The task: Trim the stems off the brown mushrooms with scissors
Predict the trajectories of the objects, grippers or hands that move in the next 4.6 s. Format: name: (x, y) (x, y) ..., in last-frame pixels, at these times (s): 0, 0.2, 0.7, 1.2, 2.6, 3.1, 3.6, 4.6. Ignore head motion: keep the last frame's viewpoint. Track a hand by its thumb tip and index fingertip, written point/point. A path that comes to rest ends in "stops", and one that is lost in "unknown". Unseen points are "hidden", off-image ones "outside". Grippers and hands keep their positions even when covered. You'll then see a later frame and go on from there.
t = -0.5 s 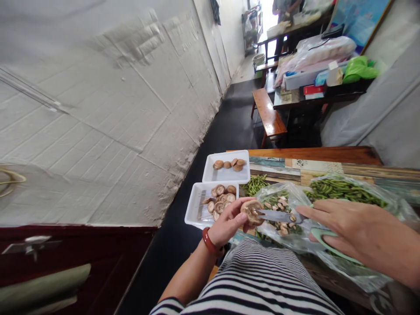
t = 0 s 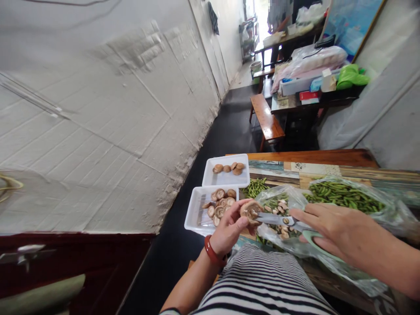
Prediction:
scissors with mint green handles: (289, 222) (288, 223) (299, 218) (316, 218) (309, 224) (319, 224) (306, 229) (258, 225)
brown mushroom: (251, 213) (253, 214) (255, 215) (262, 206) (273, 224) (263, 220) (237, 215) hidden
left hand: (248, 220)/(254, 202) (249, 222)/(255, 203) (243, 211)/(259, 206) (269, 216)/(262, 200) (267, 211)/(277, 216) (253, 208)/(267, 208) (237, 219)/(239, 210) (210, 191)/(210, 191)
right hand: (317, 226)/(292, 216) (320, 223)/(294, 219) (307, 232)/(297, 212) (316, 226)/(313, 208) (338, 221)/(312, 217) (312, 229)/(308, 217) (306, 236)/(305, 225) (254, 226)/(257, 219)

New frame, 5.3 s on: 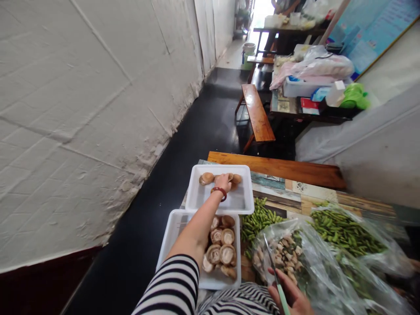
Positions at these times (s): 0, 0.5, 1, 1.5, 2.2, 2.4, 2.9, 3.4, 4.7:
scissors with mint green handles: (278, 282) (283, 286) (306, 300) outside (300, 281) (292, 274) (288, 266) (306, 280) outside
brown mushroom: (230, 180) (229, 180) (264, 236) (239, 242) (230, 230) stops
brown mushroom: (237, 179) (237, 179) (237, 179) (237, 179) (237, 179) (237, 179) (240, 182) (263, 214) outside
left hand: (235, 180)/(232, 176) (234, 179)/(232, 175) (267, 251)/(260, 219) (238, 256)/(242, 233) (224, 209)/(226, 204) (234, 191)/(232, 186) (246, 182)/(244, 178) (260, 216)/(264, 203) outside
right hand: (272, 284)/(269, 272) (275, 289)/(273, 274) (298, 304)/(291, 277) outside/(321, 293) (295, 289)/(291, 266) (288, 281)/(285, 262) (283, 271)/(282, 257) (305, 287)/(300, 268) outside

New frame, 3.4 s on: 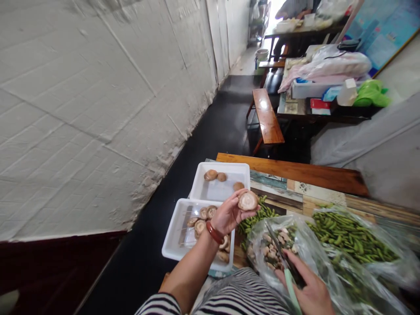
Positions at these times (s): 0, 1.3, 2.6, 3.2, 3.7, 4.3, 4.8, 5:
scissors with mint green handles: (284, 262) outside outside outside outside outside outside outside
brown mushroom: (248, 201) (269, 273) (278, 295) (266, 297) (264, 290) (261, 284) (265, 290) (262, 284)
left hand: (240, 199)/(249, 191) outside/(288, 290) outside outside outside outside outside outside
right hand: (281, 267)/(281, 253) outside/(344, 312) outside outside outside outside outside outside

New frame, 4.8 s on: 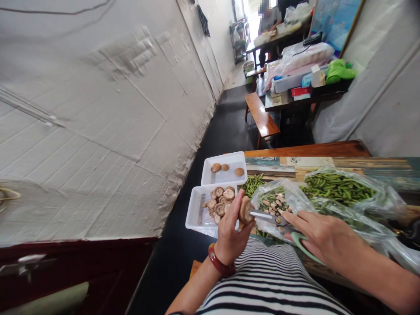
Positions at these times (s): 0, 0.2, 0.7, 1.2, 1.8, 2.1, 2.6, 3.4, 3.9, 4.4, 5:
scissors with mint green handles: (281, 221) (281, 221) (283, 221) (284, 220) (277, 219) (276, 220) (277, 218) (286, 219) (294, 230) (300, 231) (293, 228)
brown mushroom: (245, 210) (245, 209) (245, 207) (244, 206) (244, 206) (244, 205) (249, 205) (250, 206) (255, 209) (259, 205) (258, 207)
left hand: (249, 219)/(241, 193) (252, 220)/(240, 192) (253, 218)/(238, 191) (253, 218)/(236, 191) (250, 214)/(239, 191) (253, 214)/(237, 190) (260, 219)/(243, 190) (260, 220)/(244, 192) (265, 226)/(250, 196) (264, 221)/(253, 190) (263, 221)/(255, 191)
right hand: (303, 227)/(282, 216) (306, 226)/(283, 216) (294, 236)/(282, 218) (293, 238)/(280, 217) (289, 228)/(276, 217) (288, 227)/(276, 217) (283, 228)/(276, 214) (298, 227)/(285, 210) (289, 234)/(286, 223) (303, 244)/(296, 223) (300, 239)/(287, 223)

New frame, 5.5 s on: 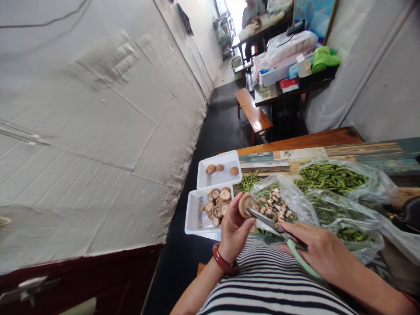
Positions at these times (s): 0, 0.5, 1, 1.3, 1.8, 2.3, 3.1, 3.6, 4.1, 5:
scissors with mint green handles: (282, 231) (297, 227) (290, 228) (287, 226) (272, 212) (247, 199) (266, 197) (261, 194) (262, 195) (262, 197)
brown mushroom: (248, 207) (248, 208) (244, 215) (242, 215) (240, 207) (241, 204) (210, 200) (213, 200) hidden hidden
brown mushroom: (234, 171) (234, 171) (234, 171) (234, 171) (234, 171) (234, 171) (234, 171) (234, 171) (234, 171) (222, 167)
left hand: (255, 219)/(241, 193) (252, 220)/(244, 194) (244, 211)/(243, 204) (236, 210)/(243, 202) (236, 210)/(238, 196) (241, 213)/(243, 196) (209, 199)/(211, 195) (212, 197)/(215, 197) (227, 177)/(229, 172) (217, 165)/(224, 164)
right hand: (285, 241)/(274, 227) (288, 230)/(284, 219) (282, 232)/(280, 220) (278, 231)/(278, 220) (262, 216)/(265, 206) (243, 207)/(244, 196) (258, 201)/(268, 195) (255, 198)/(261, 192) unknown

